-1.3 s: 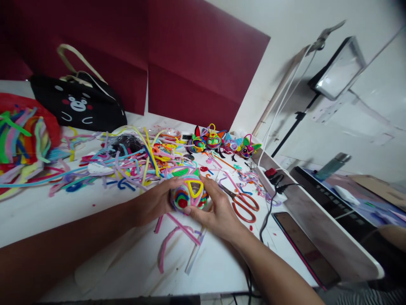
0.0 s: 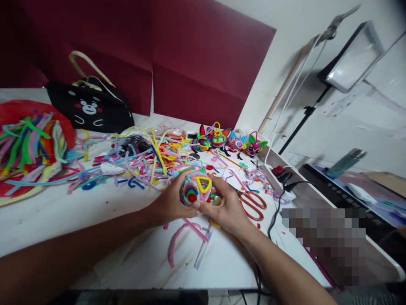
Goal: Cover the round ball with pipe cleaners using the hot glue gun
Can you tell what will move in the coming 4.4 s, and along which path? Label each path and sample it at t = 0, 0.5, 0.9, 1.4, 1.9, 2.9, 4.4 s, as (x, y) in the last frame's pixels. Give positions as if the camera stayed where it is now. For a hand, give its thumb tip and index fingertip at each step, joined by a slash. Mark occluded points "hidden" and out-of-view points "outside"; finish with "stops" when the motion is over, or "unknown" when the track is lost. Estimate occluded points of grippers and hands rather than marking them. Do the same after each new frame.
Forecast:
ball decorated with colorful pipe cleaners: (199, 190) (197, 188) (194, 183) (193, 181) (192, 183) (191, 185) (197, 190)
left hand: (200, 211)/(195, 173) (200, 209)/(196, 171) (197, 194)/(200, 172) (195, 186)/(200, 177) unknown
right hand: (193, 203)/(201, 178) (194, 205)/(203, 173) (194, 205)/(205, 169) (195, 201)/(203, 171) (204, 192)/(206, 170) (268, 225)/(262, 222) (260, 223)/(256, 225)

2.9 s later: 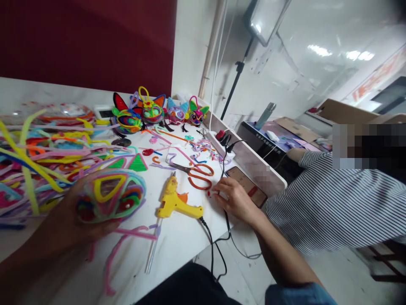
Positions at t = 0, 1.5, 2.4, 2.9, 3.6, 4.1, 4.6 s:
ball decorated with colorful pipe cleaners: (112, 196) (123, 198) (124, 198) (122, 199) (120, 195) (117, 195) (117, 197)
yellow hot glue gun: (173, 202) (173, 202) (173, 202) (173, 202) (174, 197) (180, 240) (160, 255)
tiny red decorative piece: (209, 194) hidden (210, 188) (211, 188) (202, 197) (194, 207) (194, 207)
left hand: (127, 211)/(111, 176) (129, 220)/(115, 175) (132, 221)/(118, 170) (133, 220)/(119, 171) (129, 217)/(113, 171) (128, 214)/(109, 171) (132, 215)/(108, 171)
right hand: (215, 194)/(210, 193) (209, 194)/(206, 197) (211, 192)/(210, 194) (214, 195)/(208, 195) (183, 213)/(176, 195) (174, 277)/(162, 252) (154, 297)/(141, 264)

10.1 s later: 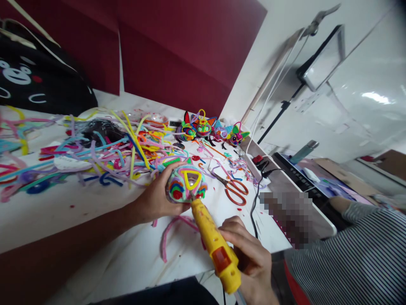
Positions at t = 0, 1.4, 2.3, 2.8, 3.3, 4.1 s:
right hand: (219, 264)/(216, 235) (220, 262)/(216, 237) (220, 262)/(215, 239) (219, 264)/(217, 238) (221, 268)/(219, 244) (220, 272)/(219, 245)

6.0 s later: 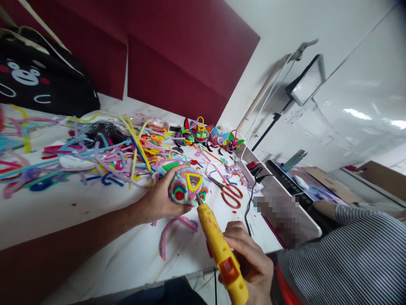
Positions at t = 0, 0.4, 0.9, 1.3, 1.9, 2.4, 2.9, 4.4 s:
ball decorated with colorful pipe cleaners: (188, 186) (187, 184) (183, 176) (181, 176) (179, 178) (183, 178) (186, 183) (188, 186)
yellow hot glue gun: (221, 253) (208, 253) (213, 220) (205, 213) (205, 217) stops
tiny red decorative piece: (234, 212) (234, 212) hidden hidden hidden hidden hidden (195, 195)
left hand: (194, 206)/(187, 168) (193, 201)/(186, 165) (190, 190)/(180, 161) (187, 190)/(177, 160) (184, 195)/(176, 161) (186, 195)/(181, 163) (190, 198)/(183, 165) (193, 204)/(185, 166)
right hand: (221, 274)/(220, 240) (217, 270)/(220, 242) (220, 232)/(221, 214) (213, 227)/(213, 210) (257, 214)/(252, 214) (236, 210)/(235, 212) (237, 204)/(236, 208) (198, 201)/(194, 203)

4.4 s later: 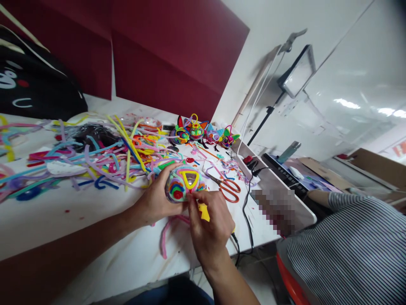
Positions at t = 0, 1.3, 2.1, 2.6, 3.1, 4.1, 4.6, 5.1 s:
ball decorated with colorful pipe cleaners: (185, 184) (185, 184) (185, 184) (185, 185) (185, 185) (185, 183) (179, 176) (170, 167)
tiny red decorative piece: (191, 192) (191, 199) (191, 193) (192, 194) (191, 193) (188, 191) (179, 183) (170, 172)
left hand: (191, 202)/(181, 165) (190, 203)/(182, 165) (190, 203)/(181, 165) (190, 205)/(181, 166) (189, 203)/(181, 165) (188, 201)/(181, 166) (186, 194)/(175, 160) (179, 183)/(166, 152)
right hand: (194, 198)/(190, 200) (196, 203)/(193, 201) (192, 208)/(190, 194) (190, 209)/(192, 194) (187, 209)/(188, 193) (200, 211)/(198, 195) (211, 195)/(214, 185) (202, 181)/(203, 165)

